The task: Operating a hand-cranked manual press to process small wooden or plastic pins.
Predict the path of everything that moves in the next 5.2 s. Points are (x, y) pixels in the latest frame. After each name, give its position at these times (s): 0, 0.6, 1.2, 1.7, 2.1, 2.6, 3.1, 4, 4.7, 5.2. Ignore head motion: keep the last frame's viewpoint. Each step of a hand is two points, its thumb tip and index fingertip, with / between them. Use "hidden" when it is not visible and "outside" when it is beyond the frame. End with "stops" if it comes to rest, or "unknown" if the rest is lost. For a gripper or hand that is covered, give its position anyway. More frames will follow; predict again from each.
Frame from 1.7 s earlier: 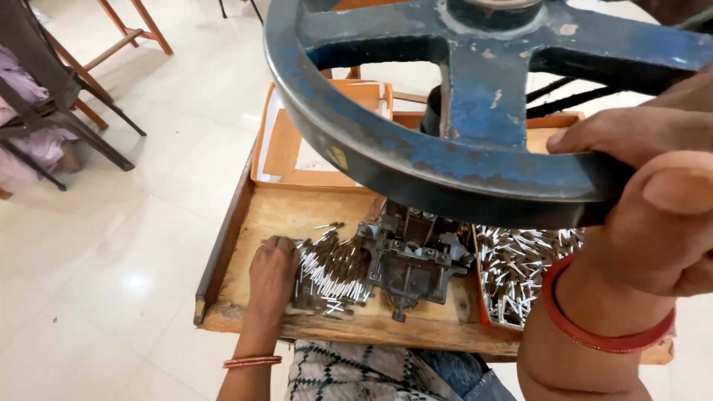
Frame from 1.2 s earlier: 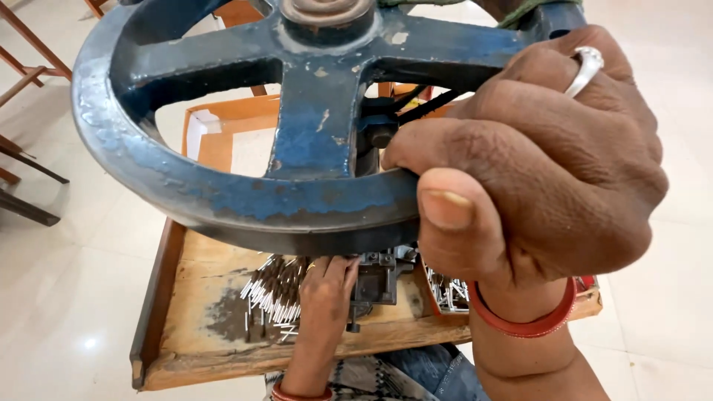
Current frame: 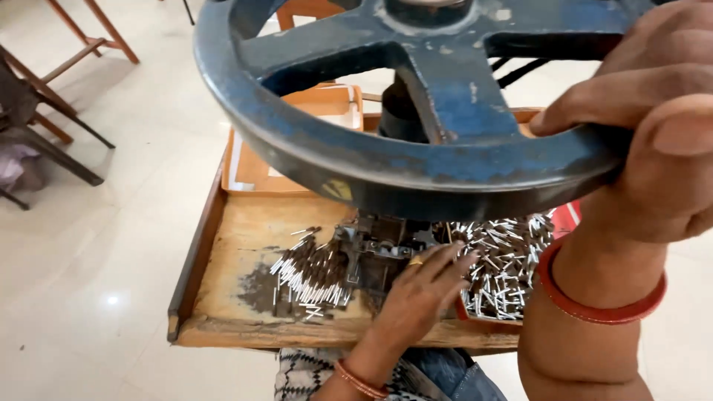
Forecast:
blue spoked press handwheel: (432, 36) (431, 41) (451, 45) (452, 48) (447, 48) (410, 38) (436, 43) (478, 41) (468, 51) (412, 43)
left hand: (447, 278)/(452, 258) (298, 238)/(294, 236) (405, 274)/(386, 243) (402, 296)/(392, 258) (385, 283)/(388, 269) (343, 252)/(330, 267) (291, 260)/(287, 255) (411, 296)/(398, 251) (403, 273)/(406, 262) (353, 257)/(340, 270)
right hand: (615, 140)/(551, 117) (561, 163)/(509, 135) (520, 172)/(496, 128) (541, 162)/(504, 130) (343, 169)/(384, 156) (519, 129)/(514, 121) (567, 127)/(508, 108) (523, 149)/(499, 123) (384, 165)/(415, 157) (553, 126)/(522, 123)

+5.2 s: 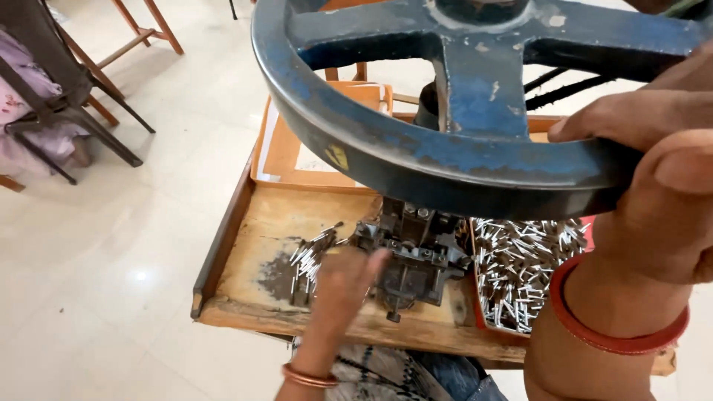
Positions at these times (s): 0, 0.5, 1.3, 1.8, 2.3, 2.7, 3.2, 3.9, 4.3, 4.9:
blue spoked press handwheel: (479, 31) (500, 33) (596, 35) (586, 40) (493, 29) (487, 33) (516, 33) (576, 18) (543, 27) (473, 31)
left hand: (383, 255)/(368, 266) (341, 258)/(338, 252) (433, 296)/(421, 257) (416, 277)/(419, 253) (483, 296)/(486, 279) (297, 252)/(294, 251) (409, 266)/(404, 257) (427, 285)/(419, 253) (424, 268)/(422, 250) (302, 248)/(300, 250)
right hand: (650, 135)/(601, 128) (598, 173)/(588, 143) (676, 186)/(611, 126) (500, 202)/(500, 166) outside/(612, 128) (598, 114)/(579, 117) (596, 180)/(577, 129) (576, 185)/(548, 138) (484, 153)/(489, 149) (652, 140)/(584, 131)

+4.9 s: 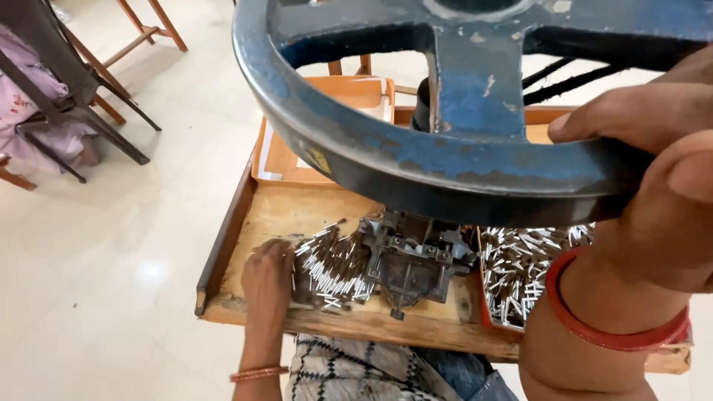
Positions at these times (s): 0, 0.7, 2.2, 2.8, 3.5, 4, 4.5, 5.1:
blue spoked press handwheel: (477, 22) (552, 20) outside outside (562, 11) (496, 10) (482, 17) (535, 10)
left hand: (298, 248)/(296, 250) (429, 264)/(414, 250) (308, 238)/(302, 242) (418, 253)/(409, 246) (412, 274)/(409, 243) (456, 273)/(474, 259) (299, 241)/(296, 241) (435, 273)/(415, 243)
right hand: (677, 148)/(597, 134) (663, 187)/(616, 128) (670, 94)/(598, 93) (641, 134)/(582, 107) (379, 107)/(424, 148) outside/(644, 117) (611, 105)/(604, 116) (675, 173)/(611, 124)

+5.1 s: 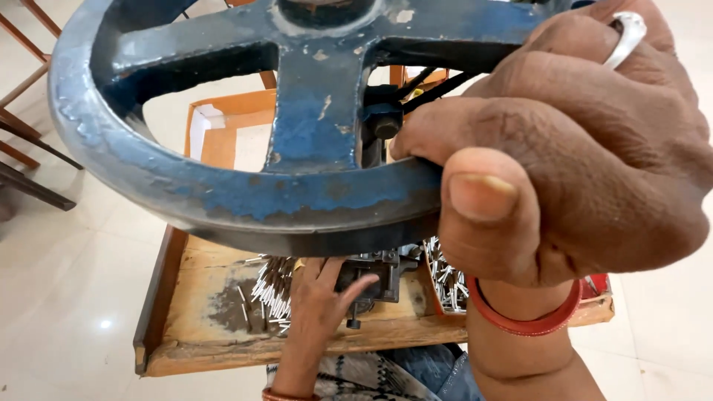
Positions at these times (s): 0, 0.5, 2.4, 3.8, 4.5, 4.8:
left hand: (372, 278)/(347, 252) (370, 299)/(358, 260) (222, 281)/(222, 276) (365, 288)/(357, 267) (297, 257)/(282, 274) (246, 263)/(242, 261)
right hand: (470, 175)/(439, 127) (451, 174)/(409, 125) unknown

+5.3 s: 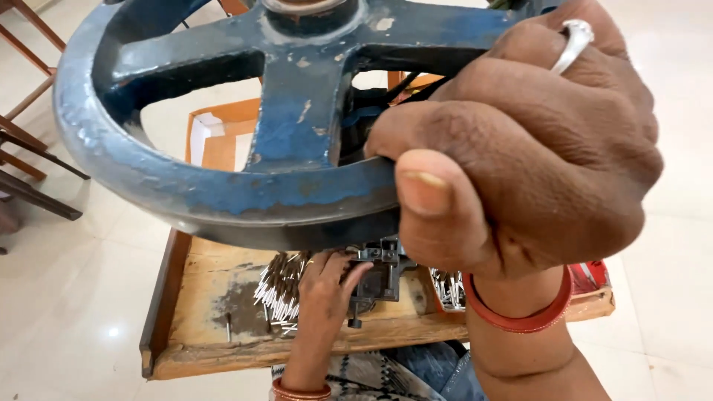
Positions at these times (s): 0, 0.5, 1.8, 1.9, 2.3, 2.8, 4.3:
blue spoked press handwheel: (312, 40) (308, 41) (296, 21) (295, 20) (299, 38) (322, 45) (312, 32)
small silver pin with dark tip: (228, 327) (228, 327) (211, 295) hidden hidden hidden hidden
left hand: (366, 266)/(350, 253) (371, 288)/(359, 260) (215, 309)/(209, 309) (245, 300)/(239, 296) (355, 261)/(348, 255) (372, 294)/(361, 260) (218, 286)/(216, 283)
right hand: (421, 151)/(405, 122) (326, 173)/(348, 170) unknown

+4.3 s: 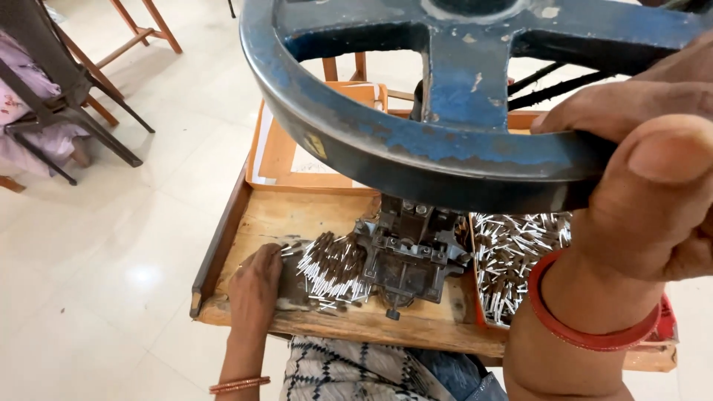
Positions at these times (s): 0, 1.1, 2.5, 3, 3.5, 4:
blue spoked press handwheel: (472, 25) (503, 38) (521, 27) (487, 27) (464, 18) (471, 31)
left hand: (279, 256)/(277, 252) (427, 297)/(417, 254) (425, 284)/(420, 260) (430, 275)/(443, 260) (274, 252)/(274, 255) (401, 268)/(396, 263)
right hand: (617, 124)/(556, 122) (629, 191)/(560, 127) (355, 120)/(424, 195) outside/(595, 133) (601, 124)/(571, 115) (642, 175)/(570, 124)

